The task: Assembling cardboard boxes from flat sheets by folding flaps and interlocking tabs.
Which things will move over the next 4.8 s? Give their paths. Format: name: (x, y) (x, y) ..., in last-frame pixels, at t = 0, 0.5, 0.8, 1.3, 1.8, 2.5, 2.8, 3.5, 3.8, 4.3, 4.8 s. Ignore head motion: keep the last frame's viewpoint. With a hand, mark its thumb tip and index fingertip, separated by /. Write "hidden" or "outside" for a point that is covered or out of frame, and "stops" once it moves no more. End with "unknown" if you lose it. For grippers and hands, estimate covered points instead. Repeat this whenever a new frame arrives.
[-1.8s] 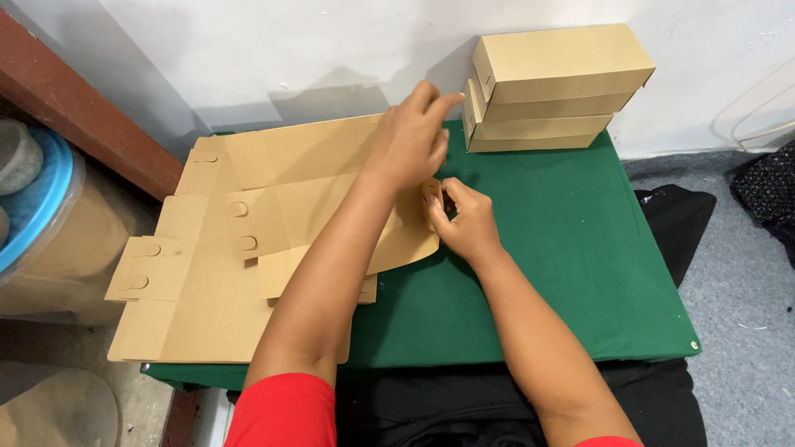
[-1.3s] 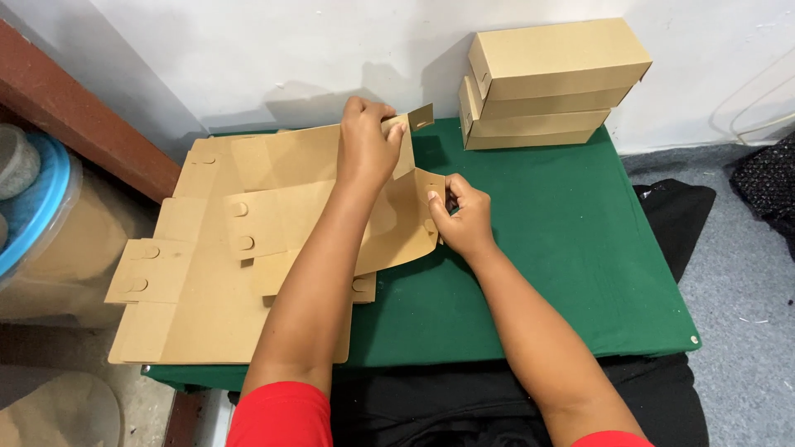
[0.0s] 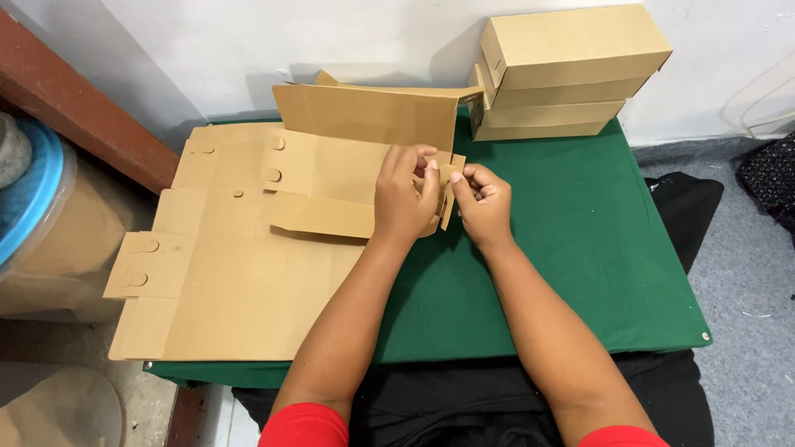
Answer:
brown cardboard box with hinged lid: (354, 161) (354, 163) (356, 164) (363, 162) (363, 164) (363, 160) (360, 158) (361, 160) (349, 161) (354, 77) (410, 119)
left hand: (429, 164)/(433, 152) (437, 126)/(437, 121) (429, 146)/(427, 141) (438, 171)/(433, 171) (436, 177)/(433, 178) (445, 171)/(441, 169) (450, 173)/(451, 168) (454, 179)/(451, 167) (420, 138)/(380, 142) (365, 164)/(364, 123) (346, 164)/(370, 163)
right hand: (455, 176)/(450, 176) (453, 176)/(451, 174) (460, 167)/(460, 167) (461, 168)/(463, 170) (455, 170)/(456, 175) (465, 164)/(464, 168) (458, 165)/(457, 168) (476, 168)/(459, 145) (457, 174)/(441, 170) (428, 200)/(421, 169) (528, 155)/(515, 138)

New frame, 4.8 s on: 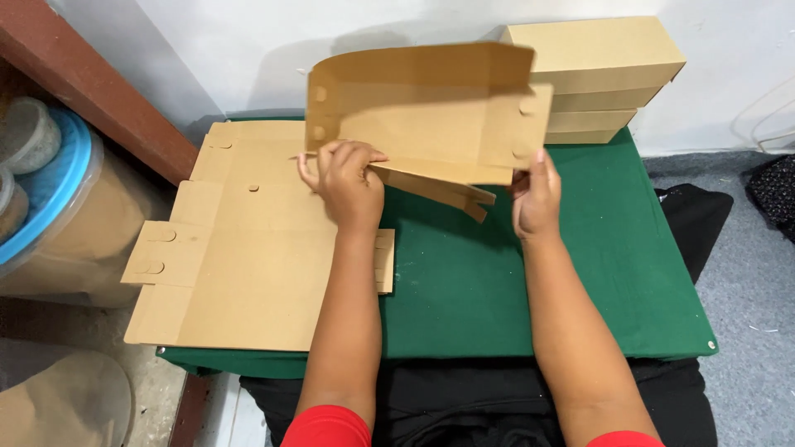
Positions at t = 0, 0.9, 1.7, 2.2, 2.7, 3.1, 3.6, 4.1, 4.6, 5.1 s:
brown cardboard box with hinged lid: (425, 122) (435, 133) (425, 123) (407, 140) (373, 177) (367, 175) (362, 171) (372, 157) (381, 143) (383, 142)
left hand: (361, 163)/(385, 163) (470, 198)/(463, 166) (473, 171)/(468, 175) (448, 206)/(433, 212) (436, 156)/(438, 161) (428, 162)/(441, 170) (425, 176)/(436, 188) (395, 163)/(388, 163) (405, 164)/(398, 167) (410, 171)/(406, 167)
right hand: (538, 160)/(526, 144) (519, 157)/(513, 148) (539, 154)/(557, 134) (494, 167)/(504, 152) (457, 186)/(457, 187) (479, 174)/(474, 160) (445, 194)/(447, 183) (471, 181)/(468, 176) (485, 166)/(483, 170) (481, 169)/(480, 173)

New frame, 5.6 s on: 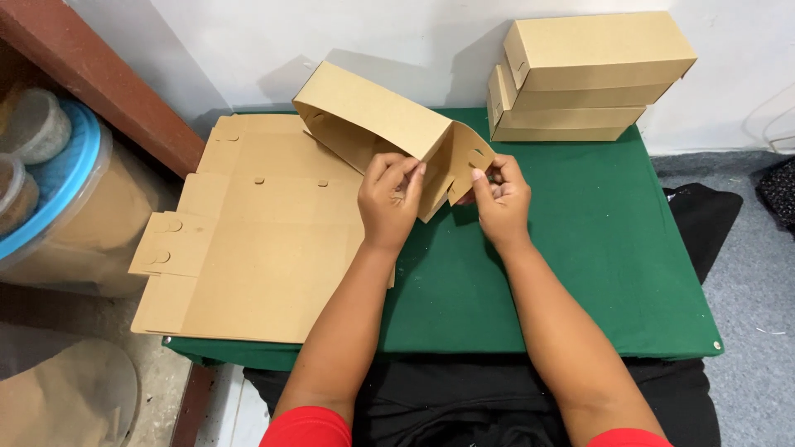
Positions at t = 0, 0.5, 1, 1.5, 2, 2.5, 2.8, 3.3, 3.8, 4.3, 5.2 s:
brown cardboard box with hinged lid: (385, 134) (384, 134) (384, 133) (389, 129) (391, 132) (393, 134) (384, 150) (400, 113) (390, 107) (366, 111) (390, 129)
left hand: (420, 165)/(418, 164) (429, 168)/(429, 167) (433, 168)/(429, 166) (432, 170)/(427, 161) (439, 170)/(437, 164) (434, 187)/(435, 161) (432, 192)/(424, 184) (452, 181)/(452, 176) (455, 173)/(453, 171) (445, 159)/(440, 155) (440, 178)/(444, 176)
right hand: (480, 173)/(478, 166) (452, 178)/(453, 179) (448, 180)/(445, 182) (444, 185)/(442, 188) (445, 178)/(447, 175) (459, 175)/(459, 157) (438, 197)/(463, 166) (462, 175)/(469, 162) (459, 182)/(487, 134) (445, 196)/(476, 141) (460, 176)/(460, 192)

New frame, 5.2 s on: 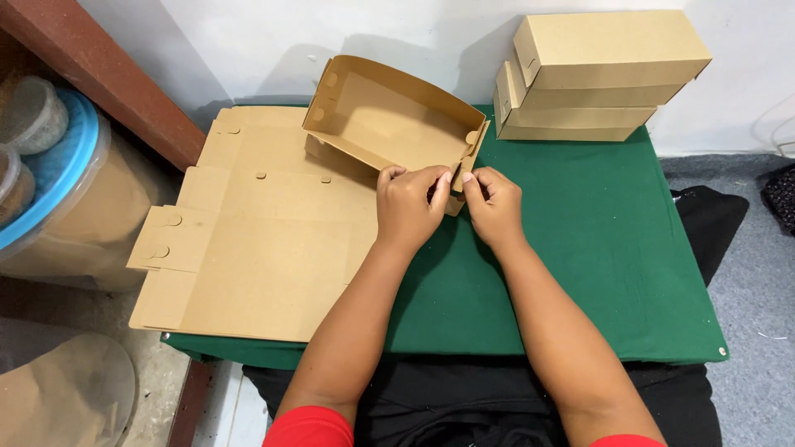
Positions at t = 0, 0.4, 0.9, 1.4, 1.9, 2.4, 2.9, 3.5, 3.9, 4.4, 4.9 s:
left hand: (446, 178)/(449, 175) (441, 175)/(443, 172) (442, 175)/(441, 174) (448, 178)/(446, 175) (452, 182)/(459, 173) (452, 185)/(458, 172) (457, 184)/(463, 172) (455, 180)/(460, 167) (459, 182)/(462, 169) (451, 181)/(454, 170) (465, 187)/(464, 174)

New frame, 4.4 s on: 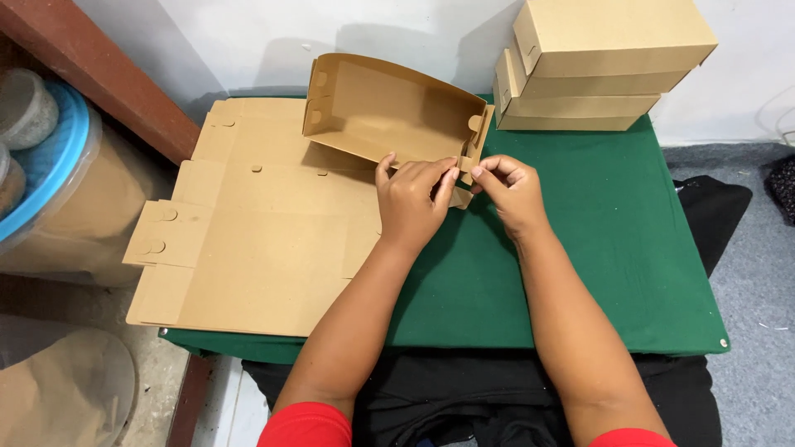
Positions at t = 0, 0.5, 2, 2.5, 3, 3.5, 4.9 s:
brown cardboard box with hinged lid: (396, 117) (399, 113) (400, 112) (365, 104) (387, 123) (407, 93) (411, 114)
left hand: (452, 172)/(454, 161) (465, 179)/(464, 166) (422, 164)/(430, 167) (360, 145)/(364, 154) (349, 126)/(336, 119) (477, 190)/(440, 153) (455, 172)/(451, 172)
right hand: (471, 170)/(474, 175) (470, 169)/(469, 169) (465, 175)/(465, 170) (468, 172)/(488, 124) (486, 159)/(504, 133) (466, 179)/(479, 168) (466, 169)/(472, 172)

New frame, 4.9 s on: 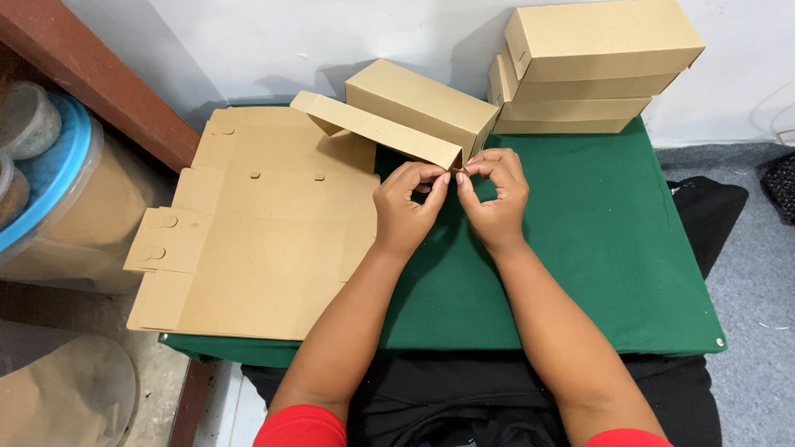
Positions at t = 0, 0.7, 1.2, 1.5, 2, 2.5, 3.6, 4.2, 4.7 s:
brown cardboard box with hinged lid: (404, 118) (405, 117) (402, 117) (399, 117) (398, 115) (387, 117) (434, 124) (419, 105) (397, 120)
left hand: (448, 174)/(444, 174) (452, 175)/(451, 173) (445, 171)/(445, 170) (442, 172)/(442, 167) (439, 171)/(437, 167) (393, 148)/(369, 127) (464, 190)/(477, 183) (422, 165)/(441, 170) (460, 191)/(457, 190)
right hand: (459, 171)/(464, 174) (464, 168)/(467, 172) (459, 173)/(463, 173) (457, 174)/(459, 173) (448, 179)/(442, 176) (463, 177)/(458, 151) (510, 160)/(523, 130) (500, 157)/(513, 145) (471, 171)/(469, 174)

